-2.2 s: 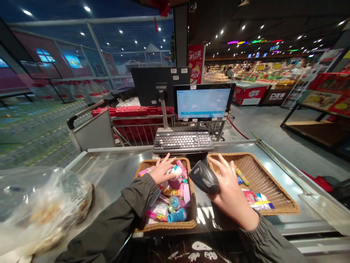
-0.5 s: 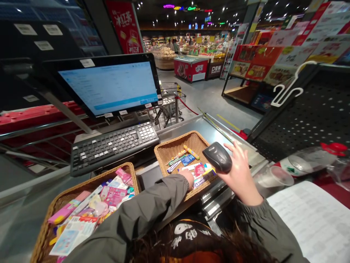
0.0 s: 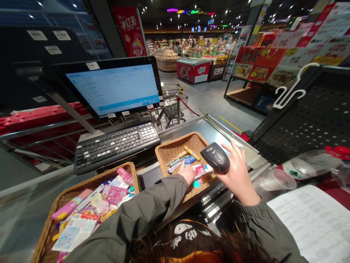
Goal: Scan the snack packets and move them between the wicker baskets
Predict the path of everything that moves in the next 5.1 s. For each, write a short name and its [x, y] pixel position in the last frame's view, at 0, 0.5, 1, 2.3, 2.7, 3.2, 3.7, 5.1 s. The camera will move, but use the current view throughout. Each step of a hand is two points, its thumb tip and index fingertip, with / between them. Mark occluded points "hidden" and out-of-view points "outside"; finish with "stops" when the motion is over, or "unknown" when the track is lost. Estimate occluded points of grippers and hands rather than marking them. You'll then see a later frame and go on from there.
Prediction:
black handheld barcode scanner: [215, 158] [215, 160] [216, 159] [131, 190] [117, 200] [123, 183] [142, 171] [214, 141]
long white packet with blue end: hidden hidden hidden [92, 161] [82, 164] [92, 184] [99, 196] [99, 196]
left hand: [192, 178]/[193, 178] [194, 188]/[187, 175] [188, 171]/[189, 170] [55, 179]/[63, 183] [41, 182]/[50, 186] [61, 195]/[67, 198] [73, 206]/[78, 207] [208, 181]/[205, 174]
right hand: [215, 168]/[216, 156] [216, 169]/[216, 156] [217, 169]/[216, 155] [141, 197]/[130, 184] [128, 209]/[114, 195] [131, 195]/[123, 182] [149, 182]/[142, 168] [215, 149]/[215, 139]

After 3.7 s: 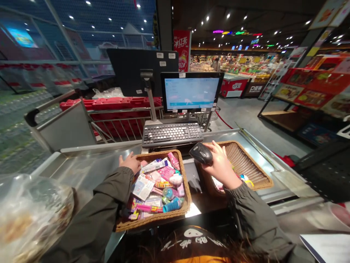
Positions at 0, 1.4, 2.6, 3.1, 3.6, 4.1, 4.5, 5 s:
black handheld barcode scanner: [201, 154] [261, 150] [258, 150] [259, 150] [248, 142] [219, 136] [207, 127] [205, 131]
yellow snack packet: [249, 183] [249, 183] [242, 181] [246, 174] [229, 143] [192, 123] [183, 118] [182, 119]
left hand: [141, 166]/[141, 169] [244, 187]/[241, 181] [234, 179]/[237, 176] [242, 174]/[242, 172] [219, 144]/[221, 143] [182, 126]/[183, 125] [173, 121]/[174, 119] [172, 122]/[173, 120]
right hand: [206, 164]/[201, 152] [261, 158]/[261, 149] [258, 158]/[258, 150] [259, 158]/[259, 149] [249, 150]/[247, 142] [223, 146]/[216, 133] [209, 138]/[204, 128] [207, 141]/[202, 128]

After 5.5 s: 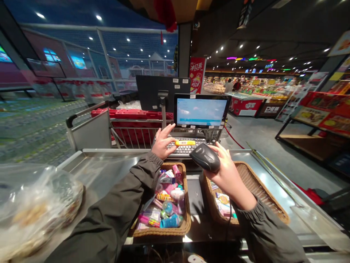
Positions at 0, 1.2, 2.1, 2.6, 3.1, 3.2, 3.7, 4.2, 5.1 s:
black handheld barcode scanner: [205, 158] [185, 188] [263, 179] [258, 173] [262, 174] [264, 174] [255, 161] [223, 144] [205, 145]
yellow snack packet: [185, 143] [158, 214] stops
long pink packet with dark red sticks: hidden hidden hidden hidden hidden hidden [222, 151] [198, 134] [190, 130]
left hand: [176, 145]/[177, 144] [148, 209]/[154, 202] [218, 204]/[222, 196] unknown
right hand: [208, 170]/[203, 155] [191, 200]/[183, 186] [261, 188]/[263, 176] [257, 182]/[258, 170] [261, 182]/[262, 169] [262, 182]/[263, 171] [254, 170]/[256, 157] [225, 154]/[224, 143] [209, 156]/[207, 145]

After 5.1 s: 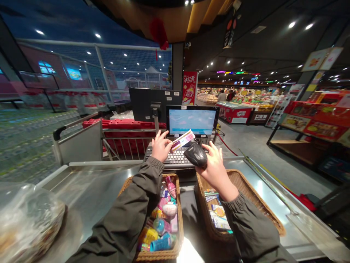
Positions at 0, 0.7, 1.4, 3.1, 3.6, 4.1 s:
black handheld barcode scanner: [196, 155] [194, 158] [183, 180] [270, 186] [266, 183] [262, 180]
long pink packet with dark red sticks: [182, 140] [177, 148] [159, 189] [157, 199] stops
left hand: [171, 144]/[172, 147] [167, 150]/[168, 154] [149, 186]/[149, 191] [239, 201]/[243, 202] unknown
right hand: [200, 166]/[197, 156] [198, 170]/[195, 158] [186, 190]/[182, 180] [265, 194]/[270, 179] [263, 189]/[266, 178] [259, 186]/[263, 175]

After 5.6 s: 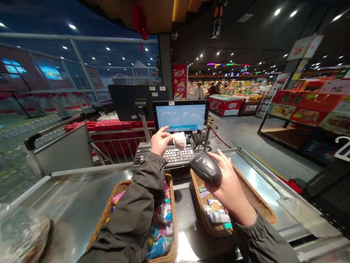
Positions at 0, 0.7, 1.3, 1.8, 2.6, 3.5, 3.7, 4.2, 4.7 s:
black handheld barcode scanner: [206, 169] [201, 171] [188, 177] [172, 182] [158, 191] [235, 179] [248, 179] [249, 174] [250, 173]
egg-shaped chocolate candy: [179, 141] [175, 141] [161, 153] [143, 175] [134, 189] [138, 186] stops
left hand: [172, 137]/[173, 137] [167, 138]/[168, 138] [153, 150]/[154, 151] [134, 172]/[136, 173] [125, 187]/[127, 189] [211, 192]/[211, 184] [227, 195]/[224, 191] [234, 211]/[230, 198] [233, 201]/[233, 198]
right hand: [207, 180]/[204, 165] [204, 182]/[199, 162] [190, 190]/[186, 176] [176, 194]/[171, 181] [163, 202]/[157, 188] [235, 190]/[235, 173] [247, 189]/[248, 172] [250, 184]/[250, 170] [250, 182]/[250, 169]

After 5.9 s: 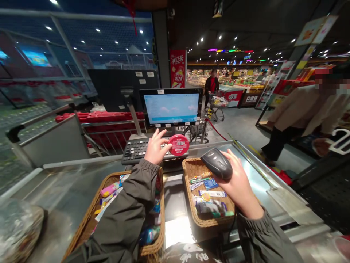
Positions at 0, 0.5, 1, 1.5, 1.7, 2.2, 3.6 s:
black handheld barcode scanner: [217, 164] [191, 165] [183, 166] [181, 168] [180, 169] [177, 170] [180, 169]
round red candy container: [178, 145] [163, 139] [158, 137] [159, 138] [158, 139] [153, 145] [140, 183]
left hand: [170, 145]/[170, 146] [153, 140]/[153, 140] [147, 139]/[148, 139] [147, 140]/[148, 139] [147, 141]/[147, 140] [142, 146]/[143, 146] [137, 184]/[137, 182]
right hand: [216, 174]/[216, 159] [193, 176]/[190, 162] [185, 177]/[180, 162] [182, 179]/[178, 163] [181, 180]/[177, 165] [177, 181]/[175, 166] [180, 181]/[179, 166]

